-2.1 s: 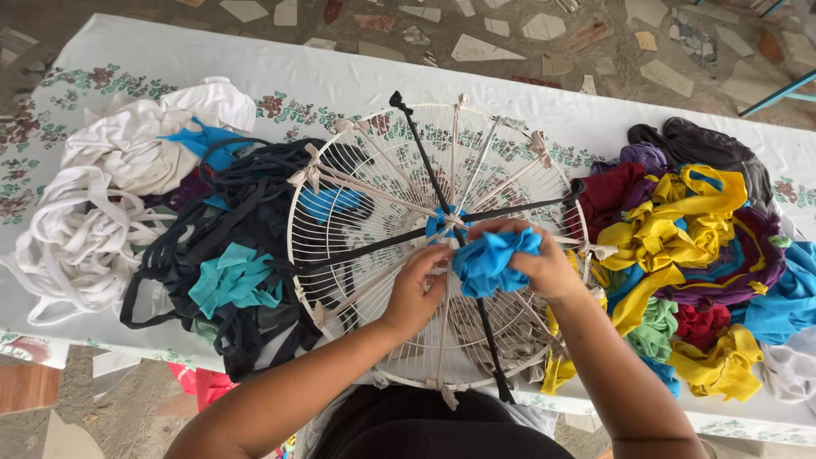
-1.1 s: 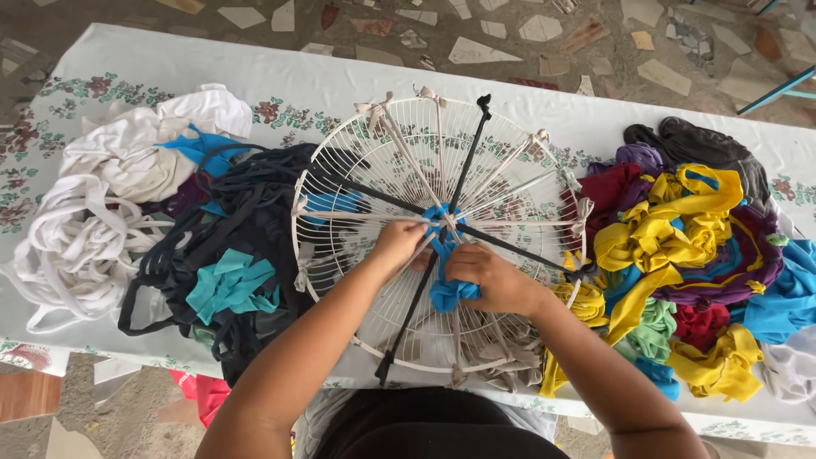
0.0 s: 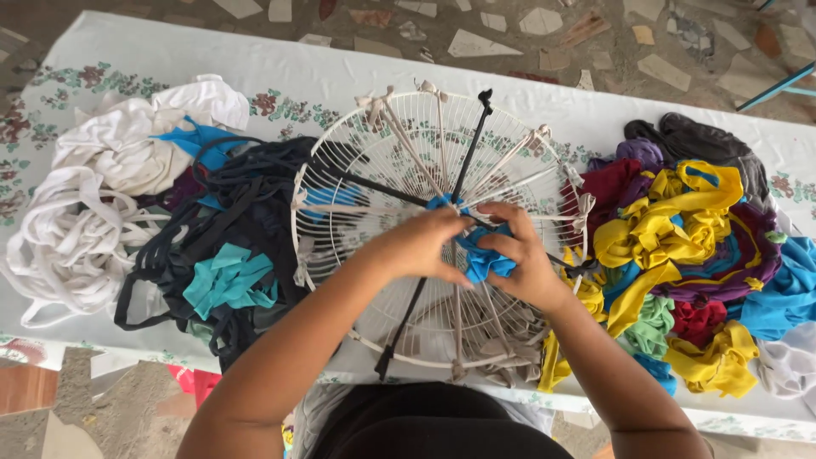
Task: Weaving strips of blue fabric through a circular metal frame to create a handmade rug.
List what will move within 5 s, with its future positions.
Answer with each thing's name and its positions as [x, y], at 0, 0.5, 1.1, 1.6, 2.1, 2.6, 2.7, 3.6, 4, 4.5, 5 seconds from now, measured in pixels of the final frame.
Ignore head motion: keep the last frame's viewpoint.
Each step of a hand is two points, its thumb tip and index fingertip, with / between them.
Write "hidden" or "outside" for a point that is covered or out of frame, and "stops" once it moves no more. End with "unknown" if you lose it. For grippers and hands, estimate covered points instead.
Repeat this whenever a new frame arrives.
bundled blue fabric strip: [486, 255] [500, 294] [462, 298] [433, 314] [449, 272] [485, 255] [494, 248] [484, 277] [457, 311] [456, 280] [493, 254]
left hand: [466, 286]/[470, 227] [493, 307]/[500, 268] [448, 306]/[447, 283] [427, 301]/[447, 297] [454, 275]/[457, 247] [436, 280]/[440, 240] [437, 280]/[439, 253] [478, 298]/[481, 257] [440, 295]/[451, 285] [448, 260]/[446, 230] [439, 266]/[443, 240]
right hand: [482, 270]/[479, 247] [488, 234]/[478, 239] [473, 274]/[464, 263] [456, 301]/[442, 242] [466, 296]/[452, 244] [491, 252]/[482, 237] [501, 242]/[486, 227] [511, 248]/[479, 231] [476, 250]/[463, 231] [463, 303]/[453, 242] [515, 249]/[503, 233]

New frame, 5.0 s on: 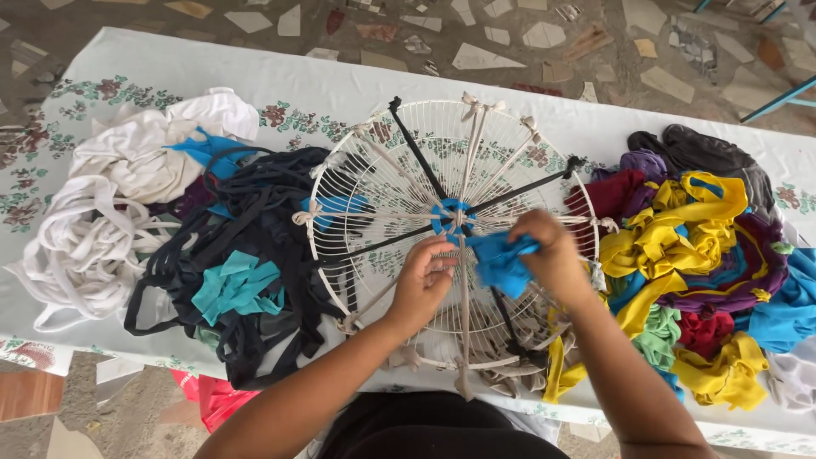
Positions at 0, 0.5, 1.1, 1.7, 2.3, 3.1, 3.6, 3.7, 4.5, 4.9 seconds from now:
bundled blue fabric strip: [501, 261] [492, 272] [490, 277] [472, 305] [458, 265] [511, 294] [497, 288] [512, 285] [504, 305] [488, 300]
left hand: [448, 273]/[452, 248] [443, 259]/[440, 242] [487, 306]/[477, 241] [455, 293]/[459, 283] [470, 278]/[462, 240] [437, 266]/[447, 245] [446, 265]/[449, 244] [449, 270]/[443, 249] [479, 300]/[490, 286] [456, 296]/[455, 291]
right hand: [523, 257]/[512, 241] [498, 293]/[493, 286] [489, 269]/[486, 245] [480, 285]/[469, 259] [479, 287]/[464, 242] [502, 292]/[489, 279] [488, 267]/[493, 251] [506, 265]/[503, 245] [497, 256]/[486, 248] [491, 265]/[478, 241]

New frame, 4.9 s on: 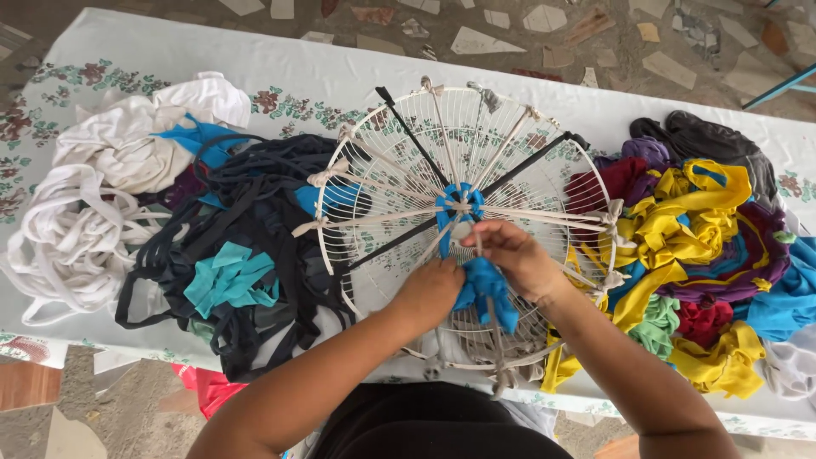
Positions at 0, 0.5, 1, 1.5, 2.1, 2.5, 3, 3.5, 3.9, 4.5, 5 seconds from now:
bundled blue fabric strip: [485, 291] [479, 291] [513, 260] [496, 269] [499, 279] [482, 280] [509, 263] [496, 286] [482, 295] [465, 281] [509, 253]
left hand: [452, 286]/[451, 281] [470, 268]/[471, 233] [459, 273]/[475, 235] [459, 256]/[464, 251] [462, 247]/[458, 246] [444, 250]/[442, 241] [506, 299]/[489, 202] [483, 293]/[489, 267] [461, 297]/[474, 280] [478, 271]/[469, 249] [464, 275]/[469, 235]
right hand: [487, 255]/[475, 230] [481, 272]/[468, 228] [552, 231]/[538, 215] [496, 287]/[503, 266] [512, 289]/[507, 277] [513, 282]/[503, 264] [521, 243]/[514, 237] [492, 292]/[477, 237] [507, 269]/[478, 234] [480, 299]/[467, 240] [546, 252]/[536, 229]

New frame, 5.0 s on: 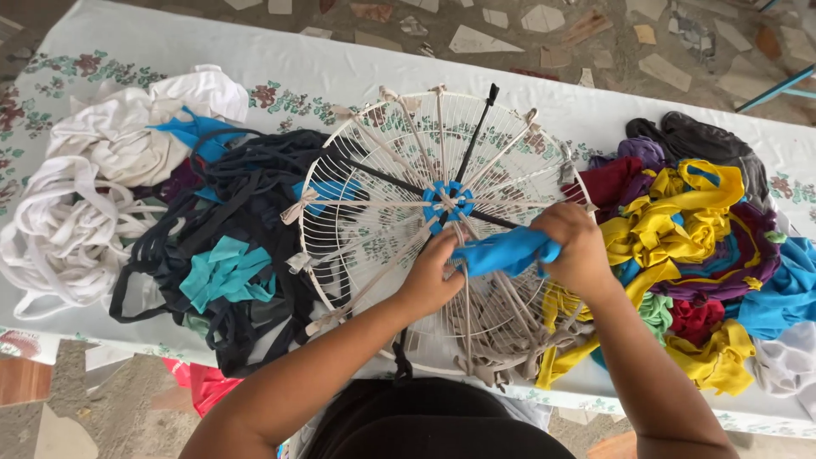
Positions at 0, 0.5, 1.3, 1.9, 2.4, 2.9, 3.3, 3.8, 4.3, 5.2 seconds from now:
bundled blue fabric strip: [507, 251] [544, 241] [488, 273] [463, 287] [462, 266] [508, 264] [498, 255] [489, 265] [455, 287] [508, 260]
left hand: [462, 272]/[468, 233] [452, 278]/[455, 254] [489, 306]/[494, 254] [439, 282]/[450, 271] [468, 271]/[472, 249] [434, 253]/[444, 233] [448, 242]/[443, 209] [487, 283]/[487, 244] [436, 292]/[449, 284] [429, 274]/[435, 262]
right hand: [544, 250]/[535, 227] [560, 227]/[547, 209] [481, 288]/[477, 260] [488, 263]/[474, 230] [475, 279]/[463, 221] [525, 272]/[508, 251] [509, 267]/[498, 246] [501, 256]/[482, 232] [480, 258]/[473, 234] [516, 247]/[512, 231]

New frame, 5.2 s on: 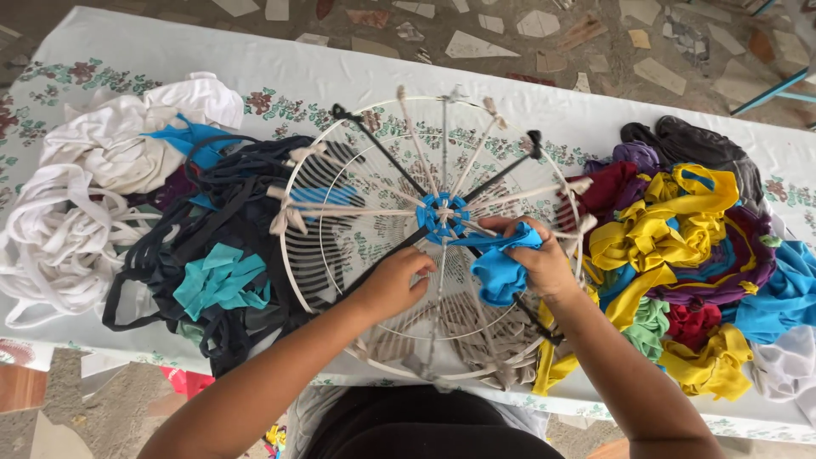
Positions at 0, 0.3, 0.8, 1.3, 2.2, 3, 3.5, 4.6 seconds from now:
bundled blue fabric strip: [502, 265] [497, 278] [474, 317] [483, 302] [489, 277] [476, 280] [461, 267] [486, 249]
left hand: [425, 280]/[430, 268] [416, 254]/[423, 244] [422, 251]/[423, 238] [425, 244]/[422, 243] [476, 300]/[477, 233] [465, 274]/[463, 270] [462, 280]/[464, 267] [488, 316]/[484, 245]
right hand: [510, 253]/[506, 237] [496, 269]/[488, 254] [465, 313]/[448, 303] [478, 262]/[471, 266] [492, 244]/[487, 225] [469, 302]/[450, 248] [482, 279]/[463, 232] [489, 249]/[483, 223]

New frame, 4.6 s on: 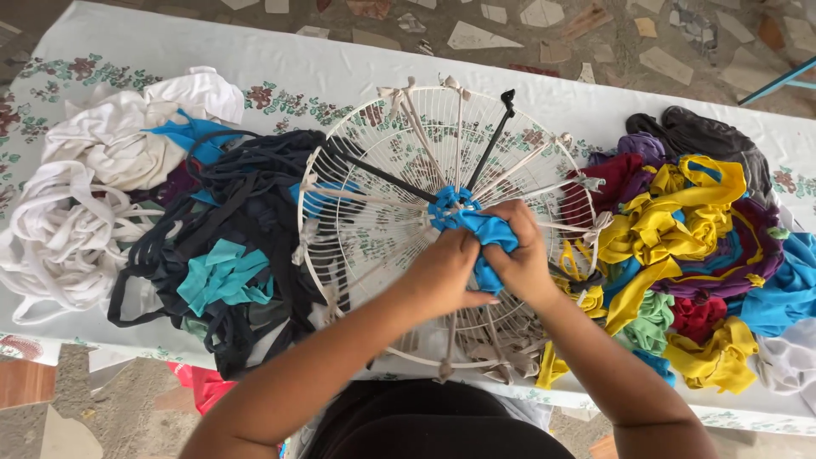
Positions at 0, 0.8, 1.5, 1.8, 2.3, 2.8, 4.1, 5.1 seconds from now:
bundled blue fabric strip: [488, 244] [465, 289] [471, 276] [492, 256] [484, 262] [499, 274] [505, 249] [526, 271]
left hand: [491, 311]/[486, 239] [454, 285]/[458, 281] [459, 273]/[460, 228] [443, 277]/[452, 247] [465, 276]/[486, 221] [489, 296]/[493, 262] [453, 249]/[456, 248] [438, 233]/[447, 242]
right hand: [492, 244]/[485, 218] [485, 260]/[477, 237] [489, 279]/[473, 249] [509, 248]/[506, 231] [487, 262]/[487, 247] [518, 222]/[497, 220] [531, 250]/[508, 223] [458, 280]/[458, 277]

